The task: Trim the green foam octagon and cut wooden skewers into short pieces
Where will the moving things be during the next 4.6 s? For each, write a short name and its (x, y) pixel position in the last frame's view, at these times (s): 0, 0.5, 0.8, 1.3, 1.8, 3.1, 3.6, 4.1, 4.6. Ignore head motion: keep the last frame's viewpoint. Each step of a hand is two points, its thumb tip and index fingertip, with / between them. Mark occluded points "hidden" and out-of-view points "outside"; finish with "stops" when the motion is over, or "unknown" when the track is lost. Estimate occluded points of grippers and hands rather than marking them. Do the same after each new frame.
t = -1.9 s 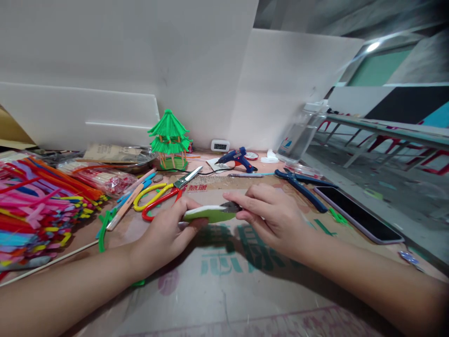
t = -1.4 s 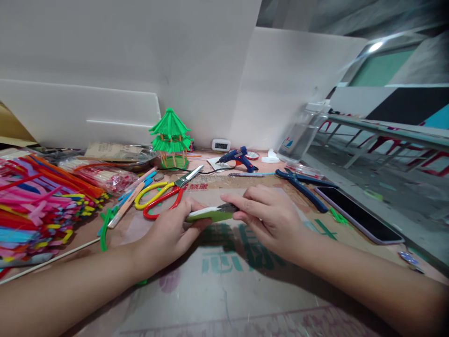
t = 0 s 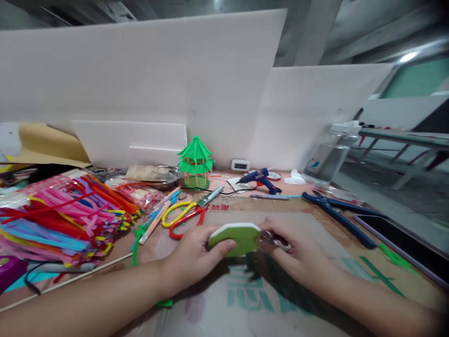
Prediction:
small pink thread snips: (272, 242) (265, 230) (263, 231) (262, 233) (261, 231) (258, 239) (255, 242) (261, 232) (256, 238)
right hand: (262, 239)/(258, 238) (272, 235)/(255, 221) (270, 236)/(255, 222) (269, 234)/(253, 223) (268, 237)/(251, 217) (266, 243)/(249, 228) (265, 245)/(246, 232) (267, 239)/(250, 223) (265, 244)/(247, 230)

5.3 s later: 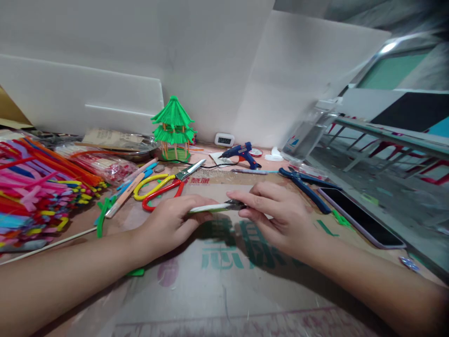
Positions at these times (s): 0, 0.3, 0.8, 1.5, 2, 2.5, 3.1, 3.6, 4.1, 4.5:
small pink thread snips: (238, 204) (233, 208) (234, 209) (232, 209) (242, 196) (240, 200) (236, 205) (238, 204) (249, 175) (245, 199)
left hand: (205, 214)/(218, 210) (204, 216)/(218, 211) (205, 216)/(218, 212) (204, 216)/(219, 211) (207, 212)/(213, 206) (205, 213)/(215, 210) (205, 216)/(216, 215) (205, 215)/(216, 213) (208, 200)/(207, 198) (211, 199)/(210, 202)
right hand: (242, 210)/(228, 195) (240, 213)/(225, 200) (241, 214)/(226, 199) (240, 213)/(225, 203) (245, 202)/(233, 188) (245, 207)/(231, 192) (245, 210)/(229, 197) (246, 207)/(231, 195) (251, 181)/(242, 182) (230, 202)/(232, 210)

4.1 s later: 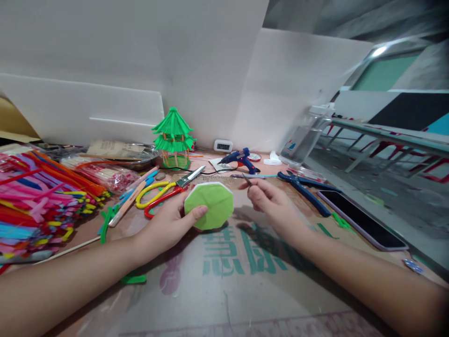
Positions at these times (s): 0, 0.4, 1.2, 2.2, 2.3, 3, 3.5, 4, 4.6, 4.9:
small pink thread snips: (247, 181) (243, 205) (247, 192) (238, 205) (238, 205) (238, 205) (236, 208) (240, 203) (234, 208) (234, 208)
left hand: (208, 206)/(207, 204) (210, 205)/(210, 208) (208, 212)/(210, 207) (204, 217)/(211, 215) (203, 217)/(210, 215) (201, 217)/(212, 213) stops
right hand: (248, 186)/(240, 188) (229, 208)/(232, 216) (250, 197)/(238, 186) (245, 208)/(234, 197) (244, 207)/(234, 198) (243, 211)/(234, 199) (242, 212)/(233, 202) (244, 209)/(234, 196) (240, 212)/(231, 200) (240, 211)/(231, 201)

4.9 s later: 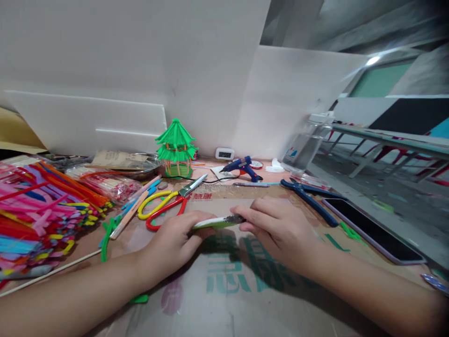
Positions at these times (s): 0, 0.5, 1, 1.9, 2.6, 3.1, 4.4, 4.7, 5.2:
green and white foam octagon: (215, 223) (215, 221) (214, 222) (211, 218) (212, 226) (214, 224) (200, 184) (200, 184) (204, 190)
small pink thread snips: (237, 219) (240, 217) (237, 219) (246, 215) (225, 231) (239, 218) (230, 194) (241, 200) (241, 200)
left hand: (205, 230)/(218, 226) (207, 228)/(217, 223) (204, 230)/(219, 224) (212, 218)/(211, 212) (214, 225)/(211, 232) (211, 222)/(209, 230) (188, 188)/(191, 191) (190, 189)/(190, 193) (193, 193)/(195, 199)
right hand: (244, 223)/(234, 212) (246, 223)/(235, 208) (243, 224)/(233, 211) (233, 221)/(235, 204) (225, 234)/(221, 227) (228, 221)/(226, 221) (240, 210)/(231, 202) (209, 318)/(183, 260) (230, 256)/(231, 285)

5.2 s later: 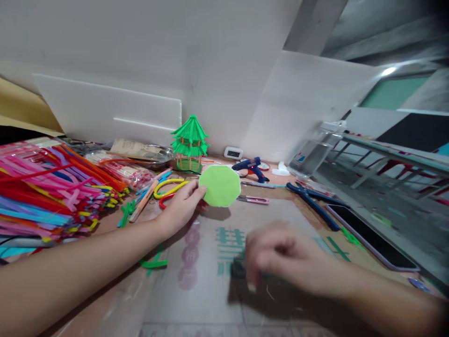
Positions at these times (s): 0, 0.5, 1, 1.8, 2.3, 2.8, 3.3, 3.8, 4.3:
green and white foam octagon: (220, 185) (225, 192) (230, 198) (217, 186) (227, 196) (233, 211) stops
small pink thread snips: (255, 199) (250, 199) (275, 196) (313, 244) (277, 196) (265, 216) (255, 218) (247, 219) (245, 221)
left hand: (210, 187)/(209, 192) (219, 200)/(216, 191) (225, 208)/(223, 193) (218, 195)/(213, 190) (223, 206)/(220, 193) (224, 216)/(232, 213) (205, 213)/(230, 203) stops
right hand: (250, 243)/(246, 269) (254, 201)/(244, 198) (252, 199)/(255, 187) (319, 255)/(317, 269) (257, 197)/(253, 193) (247, 214)/(247, 218) (257, 223)/(244, 204) (252, 222)/(241, 210) (250, 224)/(239, 212)

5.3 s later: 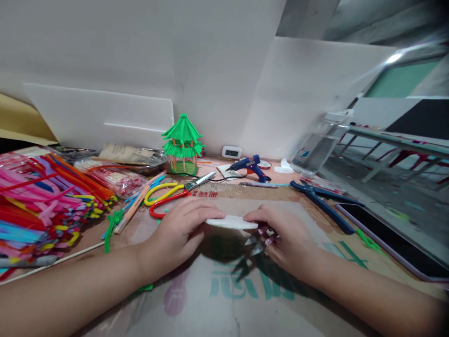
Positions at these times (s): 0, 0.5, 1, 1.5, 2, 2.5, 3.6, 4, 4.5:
green and white foam octagon: (231, 223) (225, 216) (222, 223) (223, 214) (221, 211) (223, 212) (223, 215) stops
small pink thread snips: (262, 240) (264, 227) (267, 227) (267, 222) (261, 205) (250, 214) (248, 217) (250, 215) (246, 219)
left hand: (204, 224)/(223, 219) (213, 221)/(218, 215) (215, 215)/(215, 216) (218, 217)/(218, 218) (205, 219)/(220, 210) (201, 220)/(220, 208) (202, 220)/(222, 211) stops
right hand: (257, 229)/(245, 226) (247, 225)/(244, 224) (243, 222)/(247, 232) (245, 215)/(244, 225) (268, 212)/(254, 201) (254, 219)/(248, 209) (255, 221)/(244, 213) (256, 221)/(247, 208) (251, 223)/(244, 214)

